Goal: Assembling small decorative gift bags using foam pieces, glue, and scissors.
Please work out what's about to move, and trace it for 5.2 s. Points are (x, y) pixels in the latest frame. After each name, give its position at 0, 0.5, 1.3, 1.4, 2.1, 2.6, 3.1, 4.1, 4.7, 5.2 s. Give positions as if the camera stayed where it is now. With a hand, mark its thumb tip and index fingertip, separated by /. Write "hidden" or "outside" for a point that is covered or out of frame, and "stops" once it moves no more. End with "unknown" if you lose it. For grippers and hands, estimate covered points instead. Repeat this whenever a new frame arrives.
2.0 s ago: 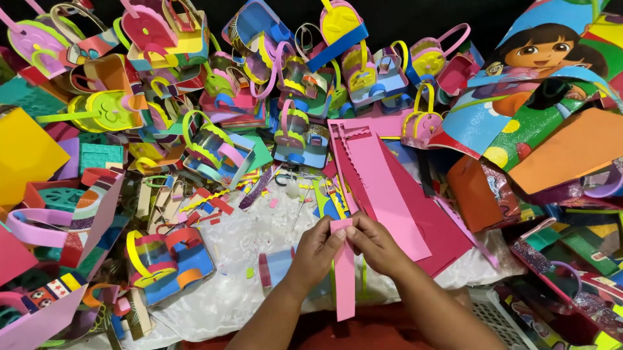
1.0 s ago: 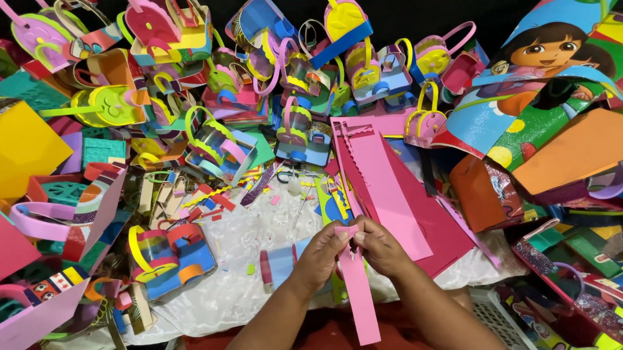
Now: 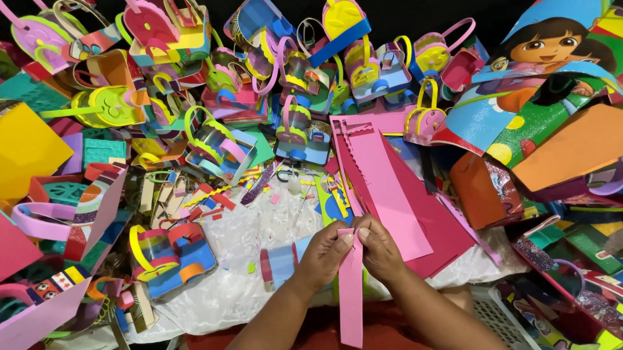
pink scalloped foam strip: (350, 288) (344, 248) (348, 268) (344, 254) (346, 249) (342, 228) (340, 211) (322, 192) (312, 200) (321, 199)
second pink scalloped foam strip: hidden hidden hidden hidden hidden hidden hidden (365, 180) (377, 183) (390, 182)
left hand: (350, 235)/(346, 249) (337, 221)/(333, 231) (336, 230)/(342, 240) (337, 228)/(335, 242) (342, 234)/(335, 254) (341, 233)/(340, 253) (339, 230)/(341, 244) (337, 232)/(342, 250) (349, 240)/(351, 248) (357, 248)/(357, 248)
right hand: (361, 230)/(357, 239) (360, 237)/(352, 236) (357, 232)/(350, 244) (360, 236)/(353, 243) (359, 229)/(361, 243) (361, 232)/(361, 247) (358, 238)/(356, 251) (366, 229)/(360, 239) (367, 227)/(365, 237) (387, 218)/(387, 228)

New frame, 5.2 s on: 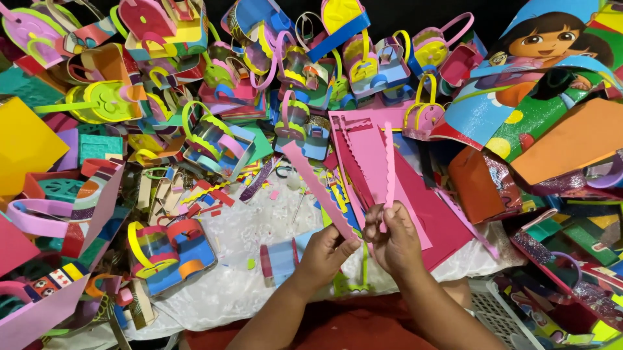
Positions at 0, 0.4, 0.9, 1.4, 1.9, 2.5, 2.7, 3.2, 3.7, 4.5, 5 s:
pink scalloped foam strip: (320, 192) (331, 191) (351, 203) (349, 214) (352, 225) (353, 234) (353, 243) (355, 248) (351, 253) (352, 273) (347, 287)
second pink scalloped foam strip: (389, 175) (400, 226) (408, 203) (405, 204) (408, 207) (389, 196) (391, 198) (397, 204) (398, 190) stops
thin pink zigzag foam scrap: hidden hidden hidden hidden (366, 279) (366, 283) (375, 286) (370, 288) (381, 281) (367, 282) (377, 299)
left hand: (357, 241)/(357, 241) (360, 250)/(333, 254) (348, 250)/(342, 267) (350, 254)/(357, 268) (351, 253)/(331, 267) (353, 250)/(347, 261) (353, 249)/(336, 262) (355, 243)/(341, 259) (354, 245)/(372, 244) (354, 242)/(373, 234) (352, 241)/(358, 253)
right hand: (386, 211)/(386, 221) (358, 240)/(359, 239) (358, 249)/(364, 268) (358, 254)/(361, 264) (357, 252)/(364, 271) (358, 248)/(361, 265) (360, 250)/(366, 266) (361, 243)/(362, 258) (363, 241)/(368, 253) (364, 240)/(374, 255) (360, 241)/(360, 251)

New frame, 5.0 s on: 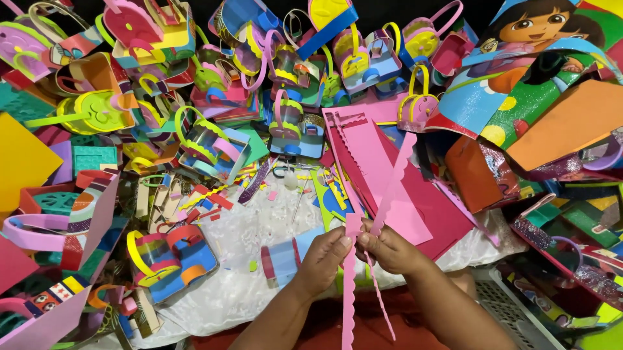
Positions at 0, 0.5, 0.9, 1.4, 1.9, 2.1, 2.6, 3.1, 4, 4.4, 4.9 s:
pink scalloped foam strip: (349, 284) (360, 287) (359, 288) (356, 291) (339, 237) (329, 227) (314, 223) (300, 219) stops
second pink scalloped foam strip: (393, 184) (395, 194) (397, 188) (379, 185) (391, 156) (388, 167) (316, 219) (302, 213) (308, 219) stops
thin pink zigzag foam scrap: (380, 295) (376, 294) (379, 291) (381, 287) (386, 235) (373, 217) (380, 221) (380, 221) (380, 221) hidden hidden
large pink foam sheet: (377, 177) (377, 177) (377, 177) (377, 177) (377, 177) (377, 177) (377, 177) (377, 177) (383, 168) stops
left hand: (350, 239)/(358, 250) (352, 239)/(363, 244) (356, 247)/(361, 257) (348, 241)/(337, 253) (305, 212)/(313, 224) (289, 205)/(299, 213) (282, 219)/(279, 206) (271, 244)/(269, 227) (381, 252)/(380, 225) (378, 232)/(382, 220) (392, 203)/(384, 194)
right hand: (359, 237)/(360, 248) (360, 242)/(369, 254) (357, 237)/(359, 248) (356, 237)/(358, 248) (380, 189)/(381, 210) (380, 197)/(378, 193) (335, 240)/(334, 245) (314, 234)/(320, 216) (406, 202)/(413, 181) (416, 191)/(417, 183) (406, 198)/(409, 182)

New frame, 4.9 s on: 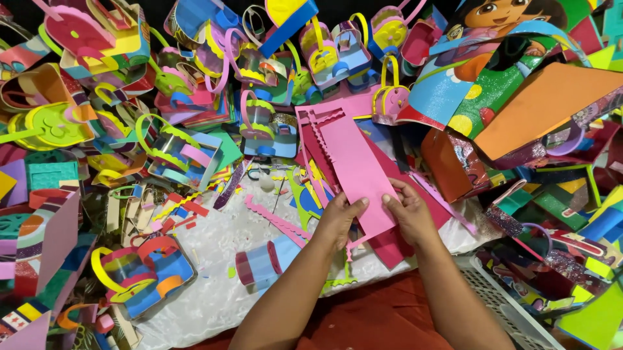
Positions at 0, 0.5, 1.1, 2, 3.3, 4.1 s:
large pink foam sheet: (354, 171) (362, 167) (355, 168) (355, 159) (362, 155) (364, 155)
short pink scalloped foam piece: hidden hidden hidden hidden (370, 198) (356, 195)
left hand: (370, 201)/(363, 191) (370, 195)/(369, 192) (367, 195)/(364, 189) (379, 216)/(374, 217) (369, 200)/(368, 208) (355, 195)/(357, 204)
right hand: (383, 195)/(387, 178) (358, 219)/(363, 217) (378, 206)/(384, 202) (393, 204)/(393, 208) (372, 225)/(375, 220) (368, 219)/(369, 214)

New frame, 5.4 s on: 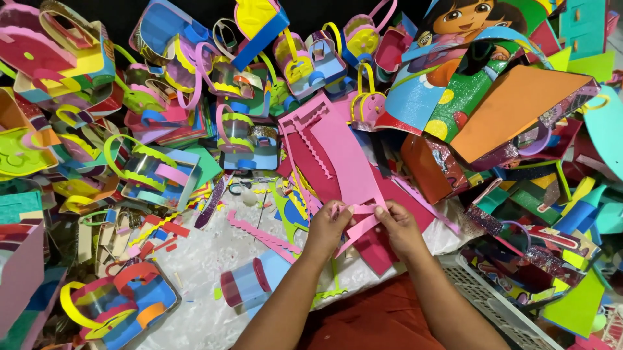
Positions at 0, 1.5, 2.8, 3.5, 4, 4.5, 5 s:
large pink foam sheet: (345, 159) (352, 157) (353, 158) (352, 158) (356, 157) (360, 161) (358, 165)
short pink scalloped foam piece: (358, 209) (356, 212) (357, 219) (357, 219) (361, 231) (343, 275) (318, 268)
left hand: (354, 211)/(354, 213) (366, 225)/(362, 230) (361, 224)/(360, 227) (360, 226)/(360, 230) (362, 230)/(361, 232) (346, 263)/(340, 263) (313, 251)/(317, 248)
right hand: (376, 210)/(373, 212) (369, 214)/(368, 211) (362, 217)/(363, 213) (366, 219)/(366, 217) (366, 215)/(364, 212) (386, 217)/(414, 205) (324, 271)/(322, 250)

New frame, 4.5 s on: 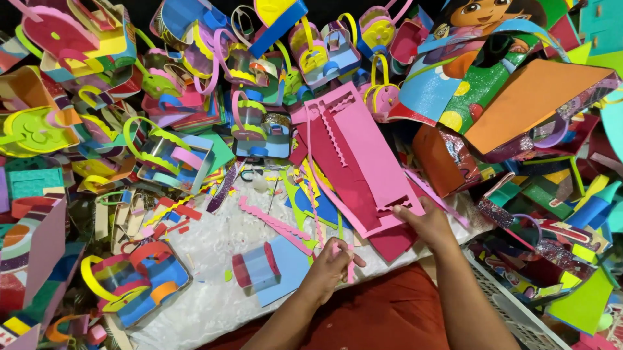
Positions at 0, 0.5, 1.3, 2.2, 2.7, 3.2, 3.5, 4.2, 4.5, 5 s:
short pink scalloped foam piece: (349, 264) (326, 256) (309, 239) (321, 247) (314, 237) (315, 225) (291, 241) (281, 244) (283, 247) (311, 235)
clear plastic cylinder with red foam ends: (256, 265) (256, 265) (256, 265) (233, 237) (242, 226) (253, 228) (259, 230) (260, 232) (262, 232) (256, 232)
left hand: (353, 253)/(347, 253) (321, 240)/(325, 237) (322, 243)/(294, 225) (227, 255)/(208, 230) (238, 238)/(220, 221) (246, 241)/(231, 221) (255, 241)/(238, 219) (257, 243)/(243, 220) (256, 244)/(243, 221) (254, 249)/(232, 231)
right hand: (395, 209)/(422, 199) (332, 259)/(330, 239) (315, 238)/(317, 241) (328, 230)/(314, 217) (306, 238)/(305, 238) (315, 227)/(318, 215) (295, 242)/(296, 235) (284, 241)/(294, 235) (287, 246)/(291, 240) (316, 239)/(312, 230)

